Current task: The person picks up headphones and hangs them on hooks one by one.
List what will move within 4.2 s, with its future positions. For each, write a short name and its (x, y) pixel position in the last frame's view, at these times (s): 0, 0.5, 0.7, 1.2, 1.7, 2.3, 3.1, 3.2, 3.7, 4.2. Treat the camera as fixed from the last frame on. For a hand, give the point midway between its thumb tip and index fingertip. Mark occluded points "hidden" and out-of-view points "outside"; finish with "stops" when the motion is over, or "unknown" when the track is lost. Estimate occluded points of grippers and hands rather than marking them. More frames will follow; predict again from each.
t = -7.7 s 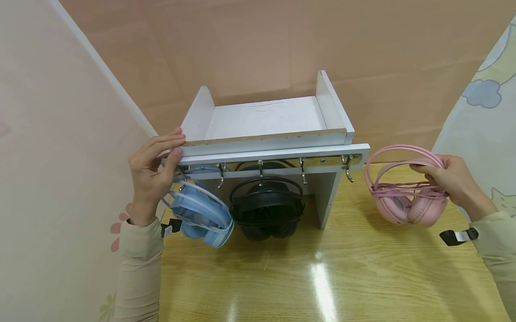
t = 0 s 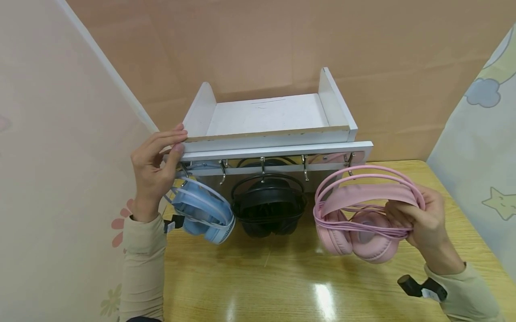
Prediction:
pink headphones: (365, 217) (362, 219) (361, 219) (360, 219) (359, 219) (356, 218) (355, 213) (354, 213) (354, 212) hidden
right hand: (405, 207) (399, 207) (397, 208) (395, 208) (394, 208) (392, 208) (392, 205) (391, 205) (388, 203) unknown

